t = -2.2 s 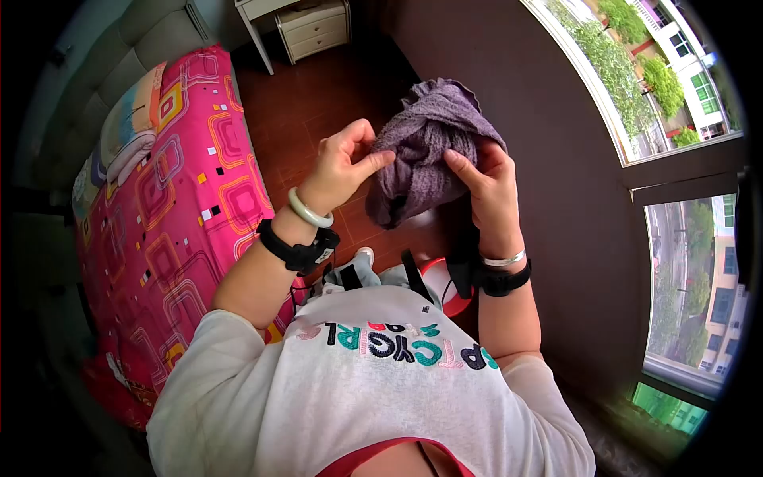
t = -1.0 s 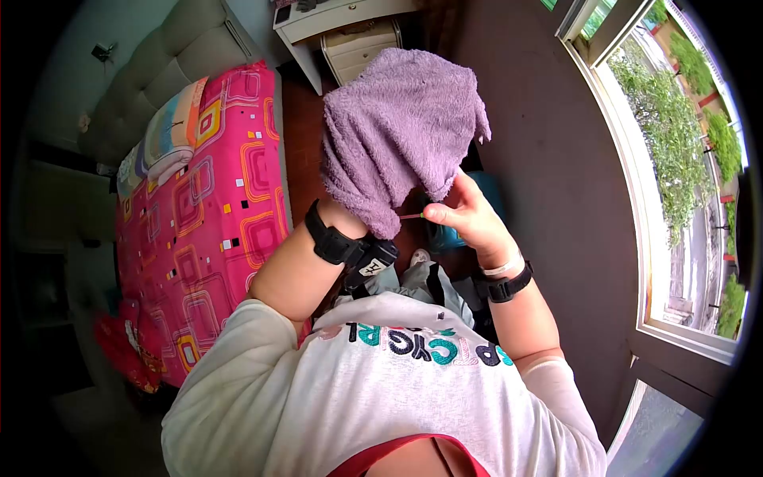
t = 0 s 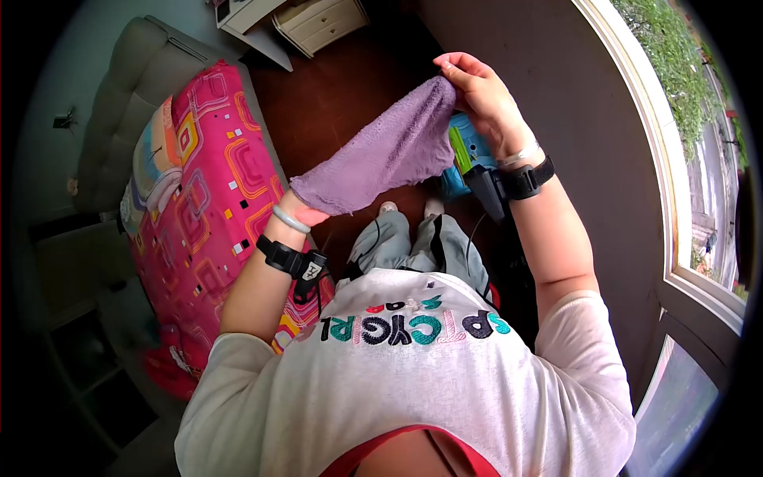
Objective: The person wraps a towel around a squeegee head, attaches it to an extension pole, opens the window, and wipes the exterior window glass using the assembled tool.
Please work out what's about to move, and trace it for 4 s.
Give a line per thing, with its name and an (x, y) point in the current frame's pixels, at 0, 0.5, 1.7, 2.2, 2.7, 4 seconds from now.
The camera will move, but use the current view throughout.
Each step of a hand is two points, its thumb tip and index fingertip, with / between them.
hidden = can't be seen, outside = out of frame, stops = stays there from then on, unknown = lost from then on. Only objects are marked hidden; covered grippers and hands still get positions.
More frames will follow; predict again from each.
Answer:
purple towel: (384, 153) (387, 200) (399, 215) (358, 196) (305, 187) (128, 222)
green long-handled squeegee with red blade: (458, 150) (458, 150) (458, 150) (458, 150) (444, 160) (173, 209)
left hand: (340, 164)/(361, 157) (336, 209)/(335, 208) (347, 262)/(387, 222) (325, 239)/(344, 227) (272, 223)/(282, 204) (154, 277)/(135, 224)
right hand: (441, 62)/(435, 63) (429, 225)/(425, 200) (435, 195)/(433, 185) (439, 158)/(441, 171) (443, 160)/(448, 163) (201, 208)/(190, 182)

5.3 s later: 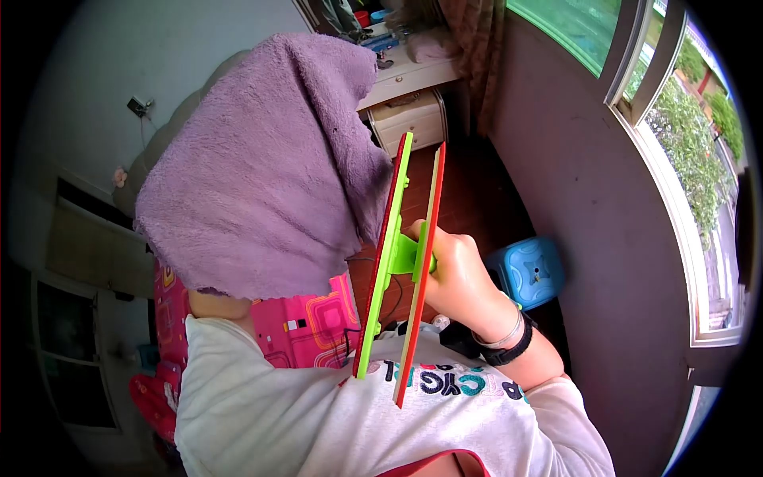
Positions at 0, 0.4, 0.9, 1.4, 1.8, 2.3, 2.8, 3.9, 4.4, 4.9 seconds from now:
purple towel: (268, 173) (276, 186) (373, 259) (377, 270) (371, 271) (363, 268) (341, 265) (418, 186) (410, 184) (414, 151)
green long-handled squeegee with red blade: (405, 254) (385, 250) (393, 259) (399, 267) (405, 274) (399, 284) (392, 285) (447, 210) (459, 190) (441, 168)
left hand: (326, 308)/(370, 221) (328, 304)/(376, 218) (364, 310)/(402, 222) (381, 227)/(406, 159) (373, 220)/(411, 145) (403, 176)/(422, 158) (374, 166)/(378, 163) (353, 278)/(361, 261) (375, 304)/(396, 287) (389, 256)/(387, 222)
right hand: (413, 263)/(413, 242) (388, 257)/(386, 236) (376, 255)/(367, 231) (371, 273)/(371, 242) (394, 283)/(392, 257) (394, 287)/(387, 256) (389, 283)/(386, 262) (425, 226)/(422, 212) (443, 200)/(448, 198) (430, 179)/(429, 173)

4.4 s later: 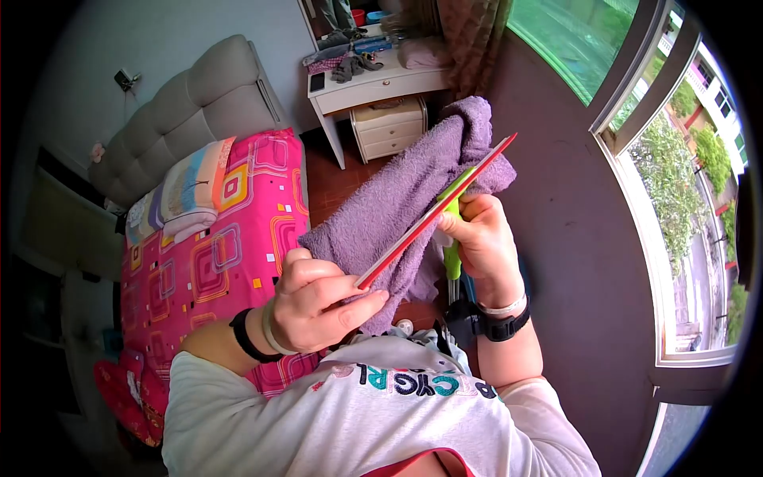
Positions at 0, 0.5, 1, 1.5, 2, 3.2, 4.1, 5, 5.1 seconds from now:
purple towel: (399, 197) (404, 163) (475, 277) (387, 273) (393, 261) (395, 196) (400, 213) (391, 235) (393, 237)
green long-handled squeegee with red blade: (451, 209) (438, 186) (532, 310) (434, 277) (437, 260) (442, 204) (394, 263) (409, 265) (409, 268)
left hand: (356, 312)/(379, 297) (369, 264)/(369, 230) (342, 217)/(360, 212) (380, 152)/(380, 159) (371, 143)/(399, 149) (378, 300)/(386, 294) (384, 239)/(405, 218) (371, 243)/(391, 227) (371, 243)/(391, 227)
right hand: (430, 215)/(434, 213) (419, 193)/(417, 186) (474, 263)/(464, 246) (404, 294)/(413, 282) (404, 279)/(412, 270) (415, 207)/(440, 212) (375, 280)/(378, 253) (396, 275)/(411, 233) (399, 278)/(408, 237)

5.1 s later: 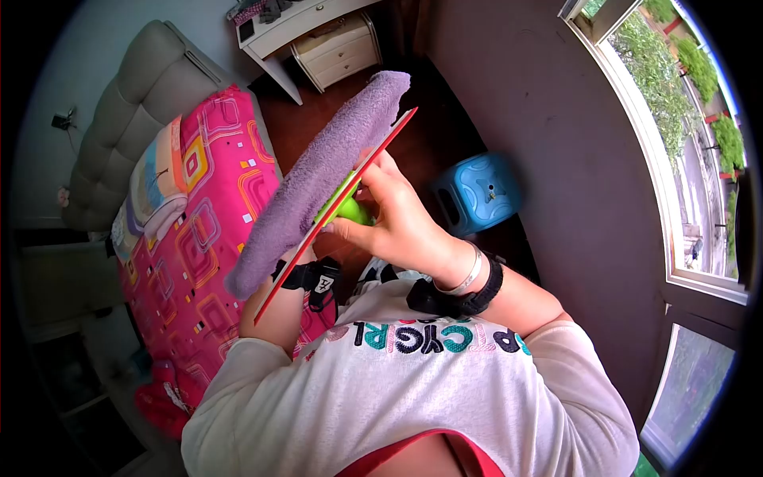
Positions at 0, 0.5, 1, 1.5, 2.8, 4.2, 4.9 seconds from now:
purple towel: (317, 176) (350, 156) (361, 173) (386, 116) (399, 186) (352, 224) (379, 209)
green long-handled squeegee with red blade: (346, 209) (371, 196) (394, 189) (354, 196) (389, 223) (387, 234) (401, 232)
small yellow binder clip: (489, 196) (489, 196) (489, 196) (489, 196) (489, 196) (423, 246) (389, 247)
left hand: (296, 191)/(319, 163) (318, 179)/(340, 154) (336, 168)/(358, 147) (333, 176)/(357, 159) (403, 218)/(406, 217) (379, 238)/(388, 241) (368, 246)/(360, 238)
right hand: (332, 226)/(328, 174) (373, 206)/(380, 168) (400, 199)/(392, 152) (381, 215)/(378, 161) (494, 204)/(499, 199) (428, 242)/(424, 241) (397, 245)/(392, 244)

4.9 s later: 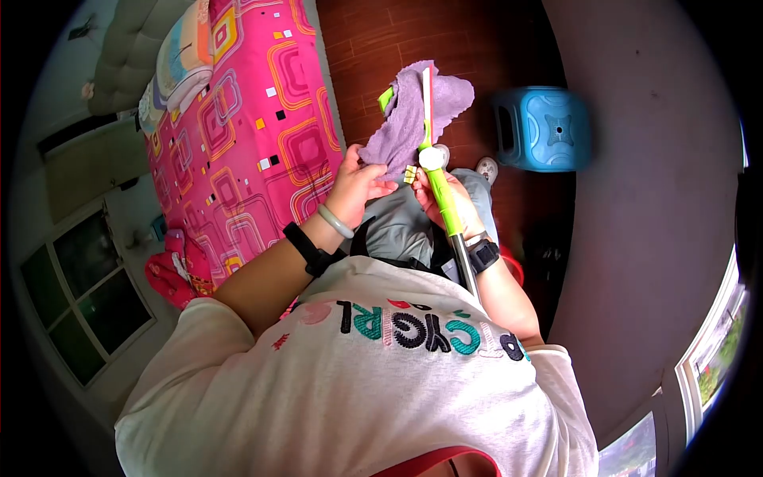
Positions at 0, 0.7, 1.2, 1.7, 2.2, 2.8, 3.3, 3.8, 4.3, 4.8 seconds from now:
purple towel: (411, 119) (414, 119) (417, 117) (408, 120) (393, 122) (376, 142) (384, 136) (385, 140) (390, 139) (491, 93)
green long-handled squeegee with red blade: (433, 157) (438, 162) (441, 159) (434, 160) (424, 161) (413, 168) (421, 166) (424, 165) (425, 163) (534, 149)
left hand: (384, 166)/(377, 150) (406, 171)/(404, 153) (401, 166)/(401, 155) (390, 167)/(386, 158) (393, 178)/(390, 162) (404, 189)/(397, 172) (398, 166)/(407, 164) (406, 171)/(407, 168) (417, 163)/(425, 169) (500, 158)/(502, 140)
right hand: (423, 173)/(418, 169) (422, 183)/(415, 180) (418, 178)/(410, 185) (410, 186)/(409, 190) (412, 182)/(412, 184) (411, 181)/(411, 184) (412, 186)/(410, 181) (412, 196)/(418, 197) (416, 190)/(420, 188) (511, 199)/(523, 175)

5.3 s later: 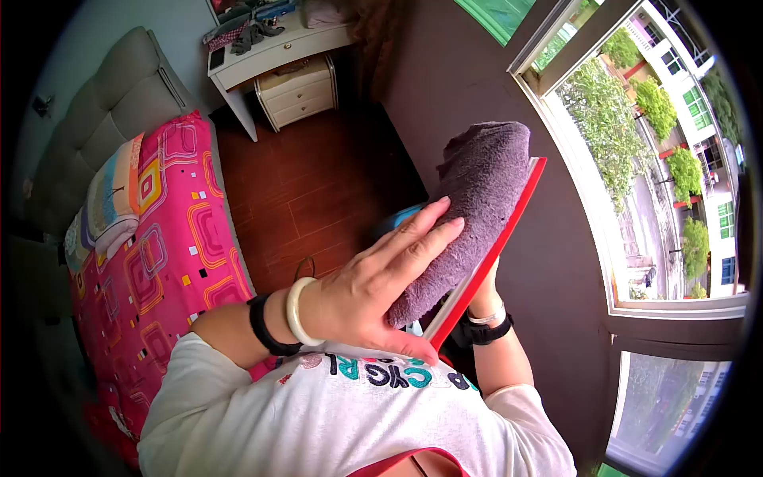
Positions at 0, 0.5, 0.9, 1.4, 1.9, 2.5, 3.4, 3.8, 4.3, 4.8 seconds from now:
purple towel: (475, 209) (549, 223) (591, 277) (571, 355) (514, 374) (561, 269) (646, 295) (682, 271) (730, 214) hidden
green long-handled squeegee with red blade: (483, 272) (597, 367) (609, 382) (445, 346) (569, 366) (593, 310) (522, 345) (545, 352) (628, 300) (688, 241)
left hand: (433, 367)/(457, 225) (489, 397)/(539, 334) (526, 429)/(563, 420) (618, 411)/(690, 375) (522, 437)/(588, 372) (586, 439)/(617, 414) unknown
right hand: (447, 244)/(453, 231) (473, 241)/(487, 213) (495, 255)/(511, 229) (505, 278)/(518, 262) (498, 287)/(507, 276) (483, 306)/(492, 302) (455, 342)/(443, 351) (464, 333)/(453, 342) unknown

